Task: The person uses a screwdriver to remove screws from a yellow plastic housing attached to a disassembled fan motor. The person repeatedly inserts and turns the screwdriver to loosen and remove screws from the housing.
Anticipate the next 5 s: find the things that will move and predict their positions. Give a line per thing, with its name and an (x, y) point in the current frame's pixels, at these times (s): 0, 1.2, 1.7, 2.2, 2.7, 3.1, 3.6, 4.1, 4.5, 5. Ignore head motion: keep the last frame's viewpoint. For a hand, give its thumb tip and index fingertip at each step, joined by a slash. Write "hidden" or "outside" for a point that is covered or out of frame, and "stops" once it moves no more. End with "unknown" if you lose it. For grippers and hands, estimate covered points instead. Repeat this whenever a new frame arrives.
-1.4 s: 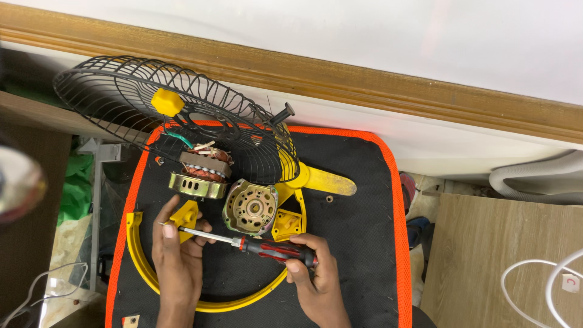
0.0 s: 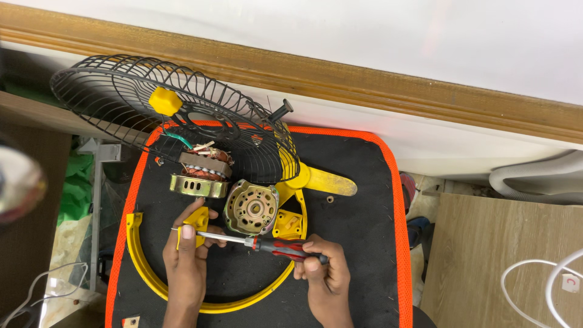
yellow plastic housing piece: (197, 223) (203, 222) (207, 225) (205, 227) (203, 225) (204, 223) (209, 225) stops
left hand: (186, 224)/(201, 202) (194, 223)/(210, 202) (195, 224)/(214, 202) (198, 223)/(210, 203) (195, 220)/(208, 201) (194, 217)/(210, 199) (202, 221)/(217, 205) (185, 215)/(214, 206) (185, 215)/(213, 206) (194, 217)/(218, 207)
right hand: (306, 254)/(306, 244) (315, 242)/(316, 229) (317, 249)/(325, 229) (315, 244)/(316, 234) (310, 245)/(317, 227) (307, 245)/(314, 234) (319, 239)/(317, 228) (308, 256)/(316, 240) (307, 260)/(316, 245) (310, 262)/(327, 233)

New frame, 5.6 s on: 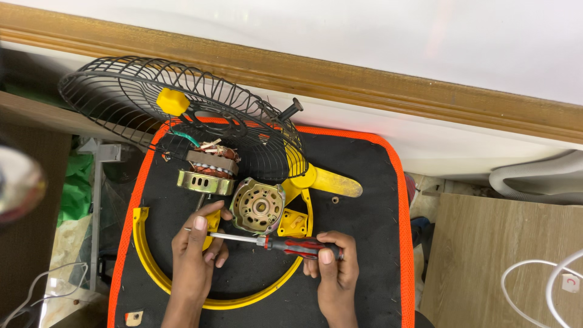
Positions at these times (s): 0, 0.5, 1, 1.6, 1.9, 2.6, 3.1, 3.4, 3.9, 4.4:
left hand: (200, 216)/(221, 206) (196, 216)/(219, 207) (203, 221)/(223, 210) (191, 212)/(214, 203) (197, 215)/(220, 207) (192, 210)/(215, 202) (194, 220)/(217, 211) (199, 216)/(220, 207) (191, 219)/(213, 209) (216, 222)/(226, 209)
right hand: (324, 247)/(319, 238) (318, 247)/(320, 233) (323, 245)/(322, 235) (312, 248)/(311, 238) (317, 248)/(316, 235) (309, 247)/(311, 233) (313, 256)/(316, 242) (317, 248)/(318, 238) (313, 250)/(312, 241) (331, 236)/(327, 232)

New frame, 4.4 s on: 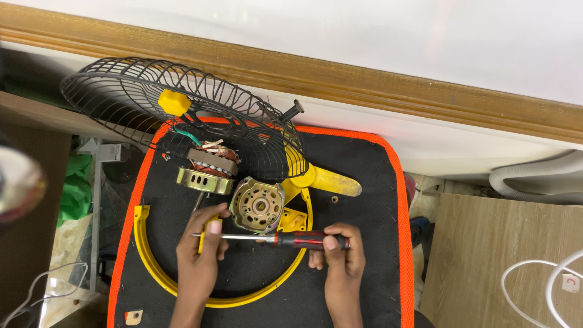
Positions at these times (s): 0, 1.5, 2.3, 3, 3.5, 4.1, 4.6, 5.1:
red and black screwdriver: (284, 239) (298, 229) (305, 229) (290, 238) (281, 241) (304, 244) (294, 237) (286, 234)
yellow plastic housing piece: (209, 230) (215, 217) (217, 213) (214, 211) (215, 214) (213, 220) (203, 226) (207, 224)
right hand: (330, 235)/(326, 232) (333, 233)/(334, 230) (342, 235)/(342, 231) (334, 246)/(333, 239) (331, 243)/(327, 235) (360, 254)/(349, 245) (344, 243)/(337, 235) (326, 245)/(328, 236)

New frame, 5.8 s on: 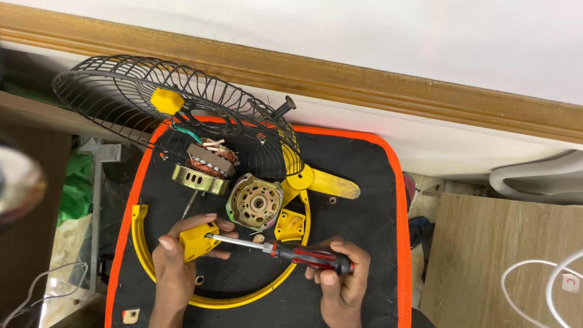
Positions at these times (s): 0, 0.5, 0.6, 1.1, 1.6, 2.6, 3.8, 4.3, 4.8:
red and black screwdriver: (283, 251) (260, 270) (257, 279) (255, 277) (283, 251) stops
yellow plastic housing piece: (199, 241) (177, 241) (173, 246) (180, 239) (205, 233) (213, 229) (204, 246) stops
left hand: (164, 235)/(212, 217) (137, 232)/(182, 222) (131, 237)/(172, 232) (138, 236)/(180, 222) (186, 236)/(211, 217) (190, 217)/(221, 205) (184, 253)/(215, 216) (193, 257)/(215, 217) (197, 247)/(217, 217)
right hand: (323, 267)/(333, 246) (289, 297)/(307, 275) (288, 308)/(309, 289) (280, 307)/(300, 296) (312, 281)/(335, 255) (318, 265)/(327, 247) (329, 251)/(328, 235) (326, 256)/(326, 244) (327, 250)/(321, 239)

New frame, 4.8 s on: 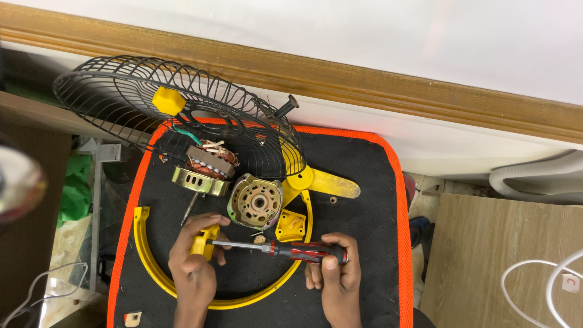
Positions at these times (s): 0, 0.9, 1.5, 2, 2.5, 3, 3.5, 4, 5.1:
yellow plastic housing piece: (204, 242) (202, 242) (212, 257) (206, 249) (215, 233) (218, 241) (216, 235) (217, 246) (215, 243)
left hand: (196, 248)/(217, 217) (220, 250)/(204, 210) (225, 273)/(230, 229) (164, 257)/(225, 225) (182, 231)/(230, 213) (192, 233)/(233, 226) (189, 225)/(231, 222) (194, 239)/(232, 232) (191, 233)/(231, 230)
right hand: (327, 250)/(321, 239) (325, 242)/(320, 236) (335, 241)/(331, 235) (327, 273)/(329, 261) (317, 256)/(330, 238) (323, 259)/(332, 243) (320, 258)/(327, 241) (330, 257)/(333, 243) (326, 254)/(329, 243)

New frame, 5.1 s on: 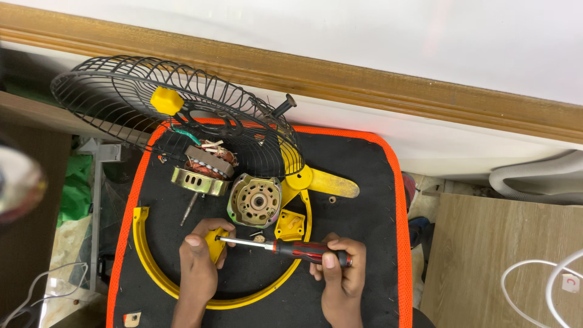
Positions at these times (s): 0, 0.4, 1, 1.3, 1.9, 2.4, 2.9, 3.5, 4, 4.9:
red and black screwdriver: (286, 248) (287, 248) (272, 247) (279, 251) (264, 248) (260, 252) (262, 250) (266, 248) (262, 256) (262, 248)
yellow plastic housing piece: (215, 243) (217, 247) (207, 238) (214, 243) (201, 241) (197, 243) (199, 240) (201, 241) (198, 244) (199, 240)
left hand: (191, 233)/(231, 230) (195, 237)/(232, 233) (182, 226)/(223, 225) (191, 228)/(229, 231) (179, 223)/(217, 229) (172, 225)/(212, 229) (174, 223)/(213, 227) (177, 224)/(215, 229) (173, 228)/(212, 231) (175, 223)/(213, 227)
right hand: (326, 255)/(329, 244) (328, 251)/(331, 240) (311, 263)/(318, 252) (317, 259)/(323, 246) (303, 266)/(307, 252) (295, 273)/(300, 259) (296, 267)/(300, 251) (298, 261)/(302, 245) (294, 270)/(298, 253) (294, 263)/(300, 248)

